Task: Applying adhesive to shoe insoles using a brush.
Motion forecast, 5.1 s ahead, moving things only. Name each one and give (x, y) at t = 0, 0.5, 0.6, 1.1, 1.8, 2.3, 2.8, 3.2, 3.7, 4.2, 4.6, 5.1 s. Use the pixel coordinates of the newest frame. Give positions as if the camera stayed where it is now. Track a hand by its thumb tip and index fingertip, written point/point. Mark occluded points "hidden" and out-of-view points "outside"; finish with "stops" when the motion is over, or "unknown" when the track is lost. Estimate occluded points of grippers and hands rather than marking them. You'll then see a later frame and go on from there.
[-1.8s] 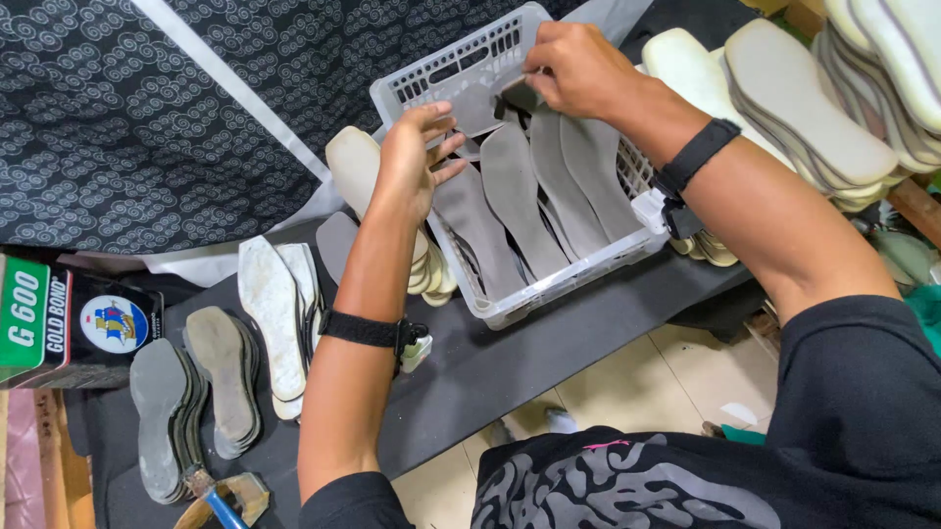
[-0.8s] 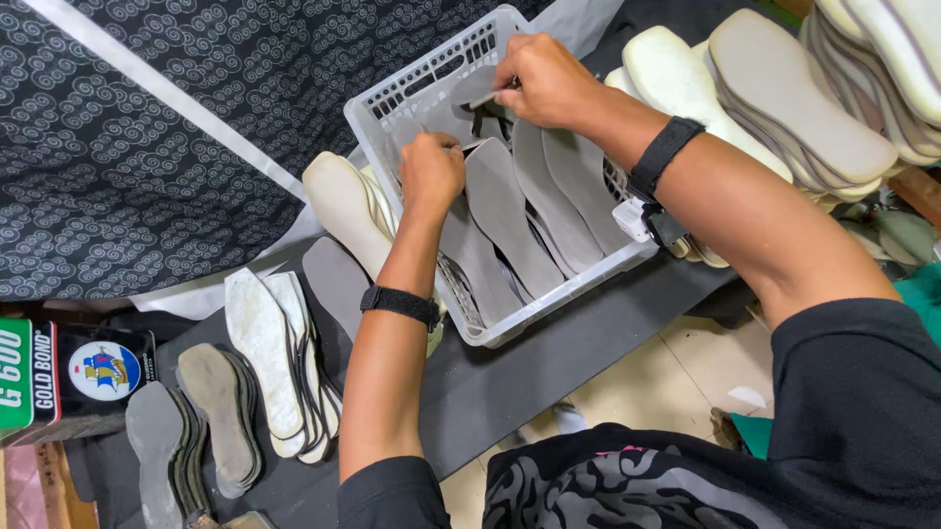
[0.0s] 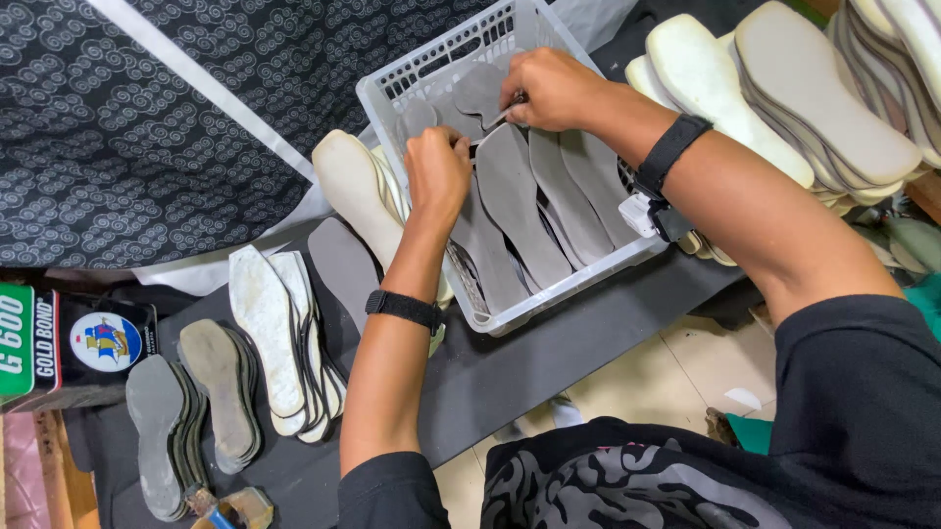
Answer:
grey foam insole: (485, 94) (460, 93) (422, 108) hidden hidden hidden hidden hidden hidden hidden hidden hidden
grey foam insole: (348, 273) (348, 273) (348, 273) (348, 273) (340, 241) (335, 255) (183, 401) outside outside outside outside outside
blue-handled glue brush: (213, 514) (213, 514) (213, 514) (213, 514) (213, 514) (213, 514) (213, 514) (213, 514) (211, 513) outside outside outside
left hand: (464, 139)/(461, 139) (393, 145)/(395, 143) (336, 170)/(342, 165) (114, 509)/(139, 478) outside outside outside/(157, 511) outside/(143, 508) outside outside/(173, 528) outside/(183, 525) outside/(198, 526)
right hand: (514, 120)/(506, 110) (490, 91)/(469, 65) (463, 112)/(444, 78) (367, 418)/(337, 403) (365, 282)/(387, 259) (366, 287)/(394, 273) (257, 467)/(251, 421) outside (277, 504)/(224, 524) (229, 519)/(222, 513) outside/(221, 527) (248, 521)/(236, 521)

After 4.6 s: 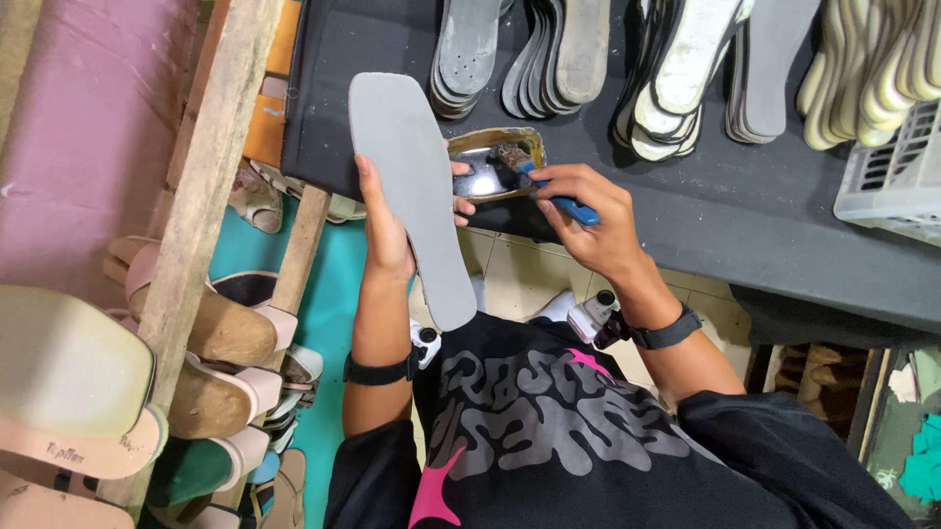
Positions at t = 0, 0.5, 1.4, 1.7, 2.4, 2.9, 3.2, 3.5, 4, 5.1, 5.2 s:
grey foam insole: (415, 194) (413, 201) (449, 193) (483, 202) (504, 207) (518, 217) (505, 214) (512, 211) (508, 202) (497, 187) (501, 192)
blue-handled glue brush: (547, 184) (541, 200) (622, 166) (634, 164) (611, 213) (675, 193) (636, 241) (655, 200) (622, 215) (596, 268) (609, 270)
left hand: (350, 160)/(442, 141) (356, 168)/(441, 155) (391, 154)/(482, 152) (444, 152)/(522, 159) (469, 149)/(544, 168) (507, 154)/(570, 190) (491, 144)/(564, 177) (473, 150)/(557, 189) (446, 140)/(554, 163) (421, 129)/(557, 140) (422, 132)/(560, 140)
right hand: (541, 202)/(545, 193) (531, 208)/(530, 198) (632, 173)/(646, 154) (633, 179)/(653, 164) (597, 232)/(611, 219) (647, 207)/(674, 198) (615, 246)/(638, 235) (629, 213)/(651, 207) (605, 239)/(619, 230) (579, 285)/(587, 279) (592, 280)/(599, 273)

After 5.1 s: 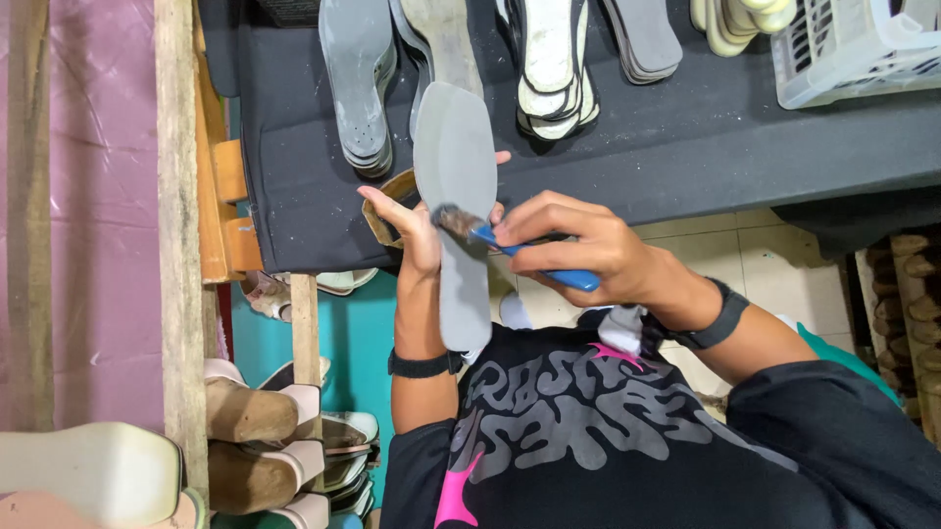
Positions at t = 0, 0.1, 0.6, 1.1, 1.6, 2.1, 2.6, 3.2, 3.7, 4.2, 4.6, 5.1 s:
grey foam insole: (459, 209) (462, 212) (452, 198) (439, 163) (435, 133) (439, 132) (437, 135) (439, 131) (443, 132) (434, 131) (430, 136) (448, 135)
blue-handled glue brush: (518, 250) (532, 247) (516, 258) (502, 274) (487, 287) (488, 293) (488, 300) (495, 287) (529, 219) (530, 258) (510, 284) (501, 227)
left hand: (357, 193)/(481, 148) (356, 195)/(480, 148) (370, 159)/(480, 138) (372, 120)/(468, 106) (363, 81)/(467, 60) (373, 76)/(478, 60) (369, 75)/(473, 59) (366, 69)/(474, 51) (367, 75)/(481, 64) (351, 77)/(464, 66) (344, 86)/(453, 61) (369, 87)/(479, 71)
right hand: (522, 270)/(517, 262) (532, 261)/(526, 252) (527, 274)/(513, 269) (513, 293)/(501, 282) (507, 305)/(493, 294) (505, 311)/(490, 302) (506, 328)/(488, 314) (515, 303)/(500, 294) (526, 241)/(522, 232) (538, 272)/(522, 267) (505, 301)/(505, 289) (510, 255)/(501, 240)

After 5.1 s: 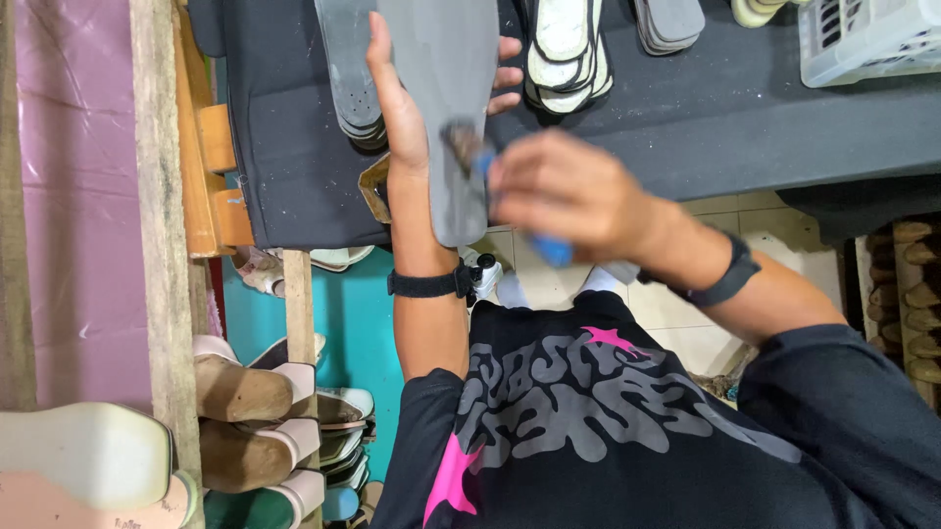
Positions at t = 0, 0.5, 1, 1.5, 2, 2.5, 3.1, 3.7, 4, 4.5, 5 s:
grey foam insole: (448, 91) (468, 108) (463, 113) (466, 125) (473, 142) (487, 160) (502, 171) (556, 139) (652, 120) (704, 91) (685, 103)
blue-handled glue brush: (506, 191) (548, 137) (537, 215) (533, 212) (552, 169) (601, 125) (639, 96) (718, 102) (824, 45) outside (917, 67)
left hand: (363, 32)/(484, 19) (393, 56)/(509, 49) (388, 71)/(505, 68) (403, 75)/(505, 80) (410, 89)/(500, 101) (432, 108)/(511, 124) (449, 116)/(523, 134) (512, 78)/(577, 110) (619, 45)/(665, 90) (682, 10)/(712, 65) (624, 49)/(687, 88)
right hand: (515, 222)/(506, 205) (527, 156)/(537, 142) (535, 232)/(530, 220) (539, 235)/(528, 216) (556, 208)/(549, 184) (586, 145)/(590, 133) (620, 109)/(635, 94) (713, 140)/(716, 117) (827, 93)/(832, 73) (923, 65)/outside (884, 102)/(924, 76)

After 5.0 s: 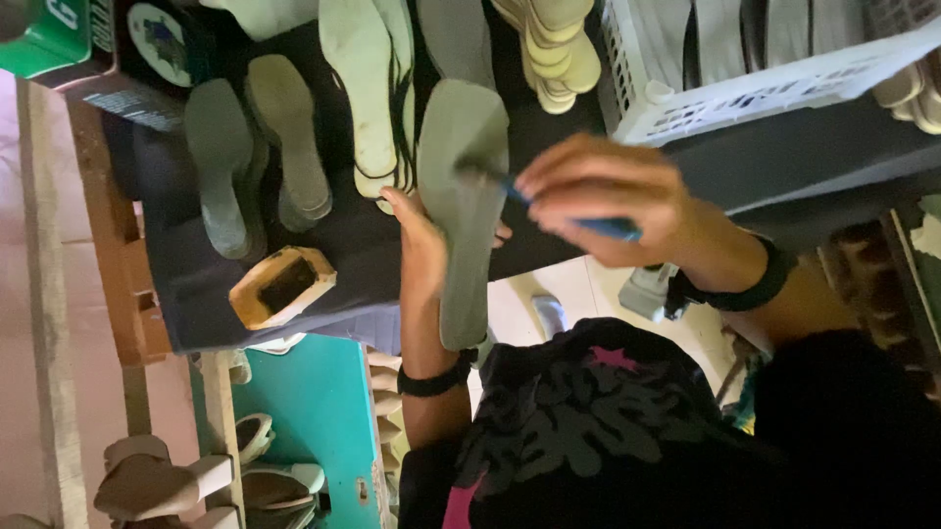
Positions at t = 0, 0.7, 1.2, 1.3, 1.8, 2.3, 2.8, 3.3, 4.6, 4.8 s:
grey foam insole: (465, 209) (474, 202) (471, 195) (468, 196) (466, 192) (457, 193) (464, 195) (463, 203) (399, 232) (381, 245)
blue-handled glue brush: (545, 201) (582, 148) (566, 190) (571, 158) (534, 208) (515, 221) (536, 204) (498, 205) (366, 325) (338, 334)
left hand: (383, 190)/(475, 189) (392, 178)/(490, 179) (389, 169)/(481, 172) (390, 168)/(484, 166) (381, 162)/(477, 156) (375, 167)/(472, 160) (384, 163)/(483, 160) (383, 175)/(484, 165) (316, 207)/(410, 188) (300, 226)/(381, 197)
right hand: (540, 226)/(541, 214) (557, 174)/(565, 160) (543, 219)/(545, 207) (547, 185)/(553, 175) (536, 226)/(530, 216) (526, 239)/(516, 227) (544, 216)/(538, 211) (507, 212)/(505, 205) (434, 299)/(426, 296) (416, 309)/(404, 300)

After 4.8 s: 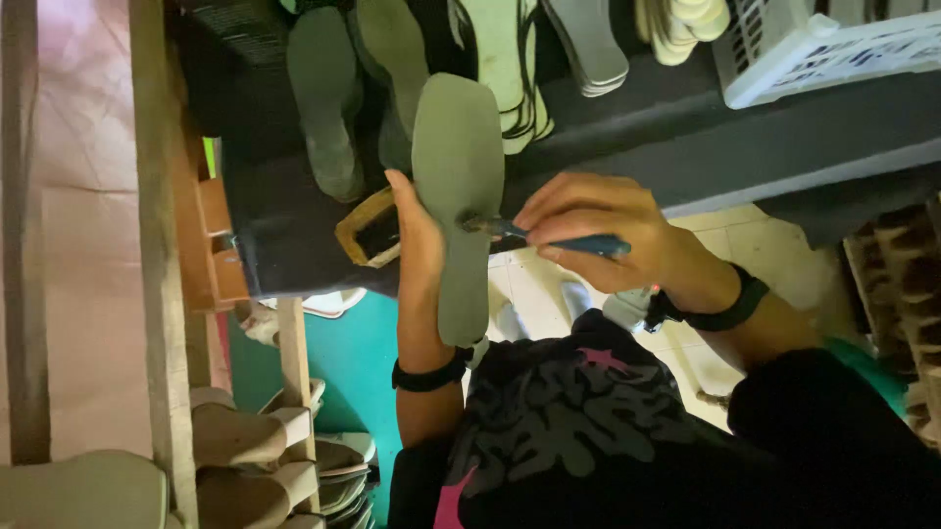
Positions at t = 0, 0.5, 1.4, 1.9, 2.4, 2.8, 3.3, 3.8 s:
grey foam insole: (460, 206) (401, 232) (357, 302) (402, 251) (544, 170) (757, 70) outside outside
blue-handled glue brush: (544, 235) (502, 201) (413, 237) (426, 225) (445, 209) (445, 209) hidden hidden
left hand: (387, 173)/(464, 158) (332, 220)/(418, 200) (293, 301)/(364, 269) (331, 233)/(406, 205) (475, 132)/(567, 127) (672, 17)/(772, 29) outside outside
right hand: (537, 254)/(535, 241) (514, 207)/(516, 197) (464, 256)/(427, 245) (483, 266)/(454, 243) (600, 268)/(613, 213) (771, 282)/(812, 191) outside outside

